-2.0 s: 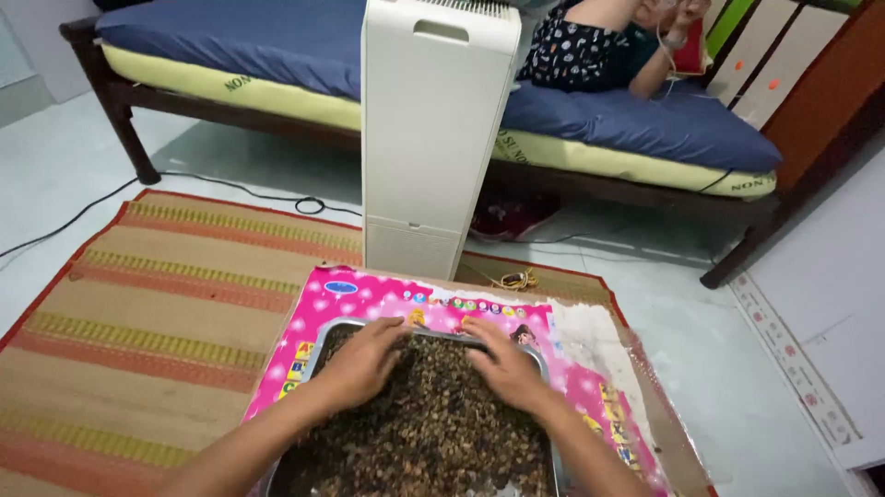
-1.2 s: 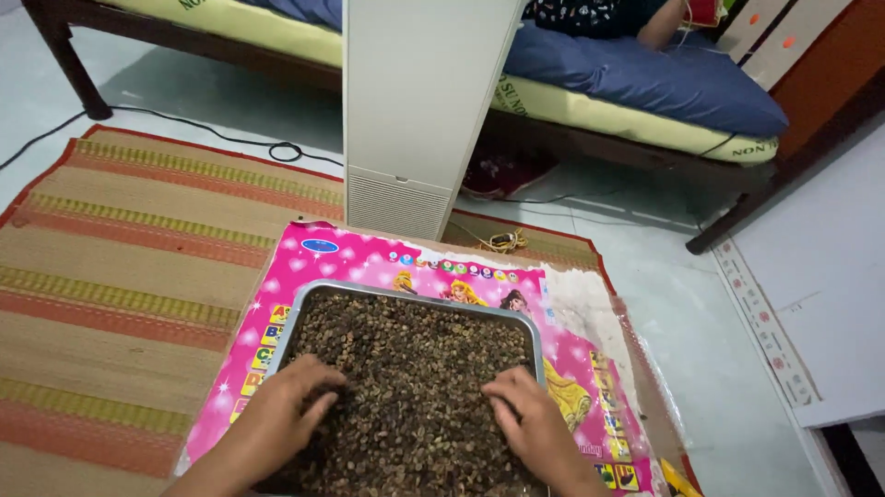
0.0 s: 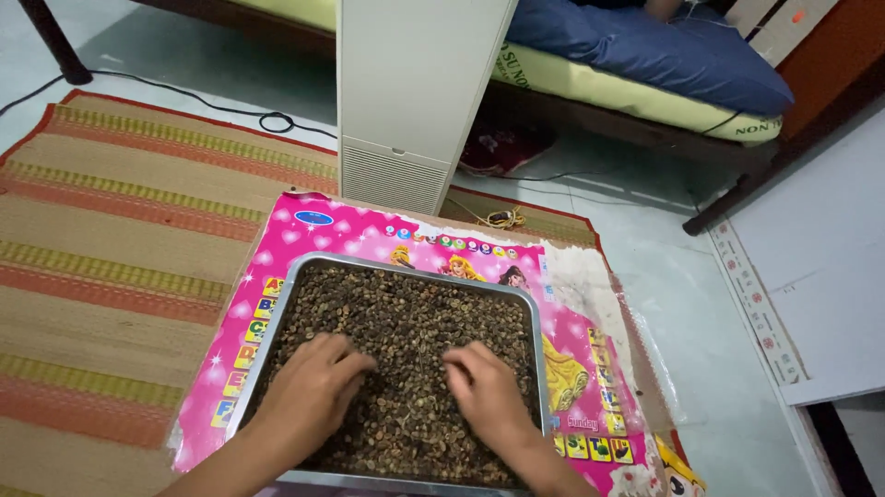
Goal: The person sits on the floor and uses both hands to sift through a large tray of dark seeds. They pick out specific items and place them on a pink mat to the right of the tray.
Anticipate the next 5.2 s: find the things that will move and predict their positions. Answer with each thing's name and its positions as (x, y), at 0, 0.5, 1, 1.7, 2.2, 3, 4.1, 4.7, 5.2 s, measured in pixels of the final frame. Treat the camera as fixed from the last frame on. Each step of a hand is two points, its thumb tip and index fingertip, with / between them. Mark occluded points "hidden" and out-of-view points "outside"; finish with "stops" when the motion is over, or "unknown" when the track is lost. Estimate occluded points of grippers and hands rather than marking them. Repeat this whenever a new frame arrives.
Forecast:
left hand: (361, 377)/(369, 367) (363, 379)/(371, 371) (347, 374)/(351, 367) (370, 367)/(368, 360) (339, 369)/(329, 373) (377, 342)/(365, 335) (360, 326)/(364, 316) (354, 319)/(356, 310) (355, 313)/(347, 314)
right hand: (451, 372)/(444, 362) (467, 369)/(457, 357) (463, 369)/(453, 357) (422, 370)/(420, 364) (418, 352)/(415, 332) (426, 305)/(422, 313) (401, 327)/(399, 317) (447, 299)/(429, 292) (390, 328)/(382, 320)

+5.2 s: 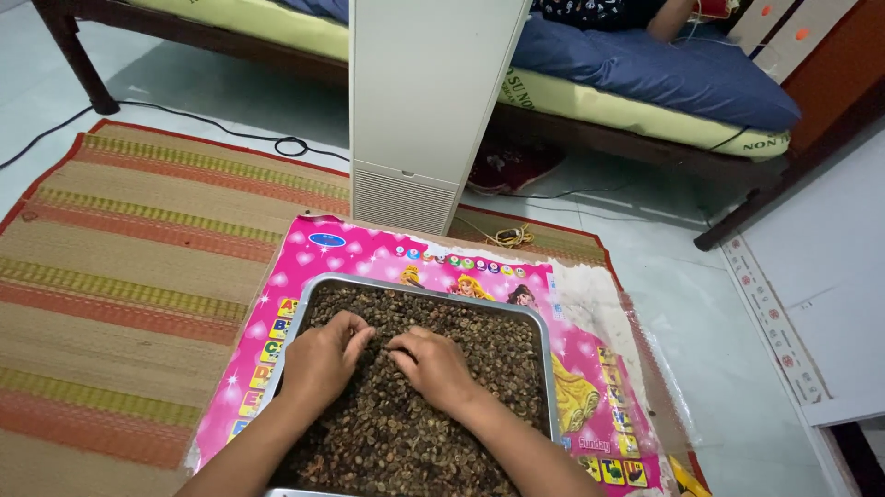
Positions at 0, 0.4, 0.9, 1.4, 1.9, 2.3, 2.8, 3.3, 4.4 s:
left hand: (364, 337)/(356, 338) (384, 358)/(380, 347) (381, 358)/(376, 358) (395, 362)/(383, 363) (350, 319)/(353, 348) (361, 350)/(349, 384) (377, 412)/(373, 394) (338, 362)/(349, 368) (338, 351)/(346, 365)
right hand: (398, 352)/(390, 344) (439, 317)/(423, 322) (412, 361)/(412, 355) (458, 328)/(447, 331) (416, 405)/(421, 400) (444, 363)/(437, 385) (416, 402)/(411, 385) (435, 381)/(434, 382) (423, 390)/(423, 390)

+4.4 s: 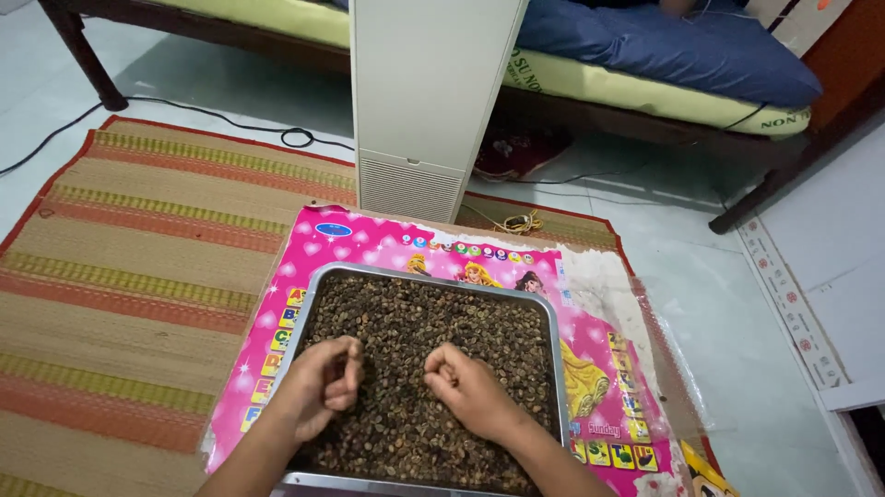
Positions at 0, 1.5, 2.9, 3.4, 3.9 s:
left hand: (344, 341)/(352, 355) (344, 335)/(340, 376) (407, 379)/(409, 370) (422, 369)/(424, 369) (387, 307)/(387, 345)
right hand: (430, 378)/(430, 378) (461, 341)/(444, 342) (447, 385)/(441, 374) (460, 354)/(454, 365) (440, 381)/(431, 371)

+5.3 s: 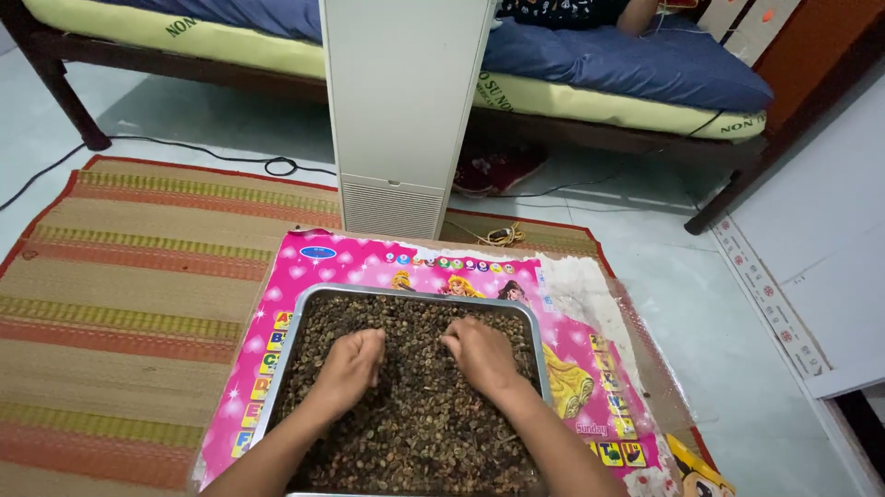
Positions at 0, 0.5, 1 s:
left hand: (380, 334)/(375, 365) (451, 349)/(454, 349) (497, 354)/(487, 383)
right hand: (445, 337)/(454, 348) (470, 371)/(473, 349) (484, 365)/(473, 385)

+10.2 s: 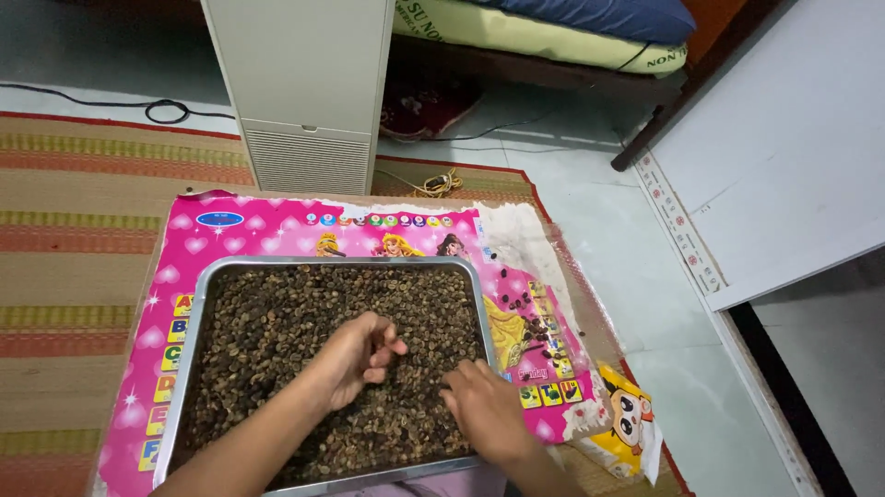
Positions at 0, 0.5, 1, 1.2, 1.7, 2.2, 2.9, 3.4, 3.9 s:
left hand: (383, 328)/(390, 338) (427, 378)/(426, 374) (424, 370)/(418, 373) (403, 339)/(400, 335) (363, 307)/(349, 308) (356, 324)/(352, 324) (386, 337)/(382, 332) (408, 350)/(409, 349) (396, 333)/(374, 362)
right hand: (447, 395)/(449, 383) (470, 350)/(463, 342) (499, 332)/(488, 323) (491, 329)/(483, 328) (492, 326)/(479, 320) (415, 329)/(413, 308) (444, 334)/(438, 322) (486, 334)/(467, 338) (440, 412)/(449, 420)

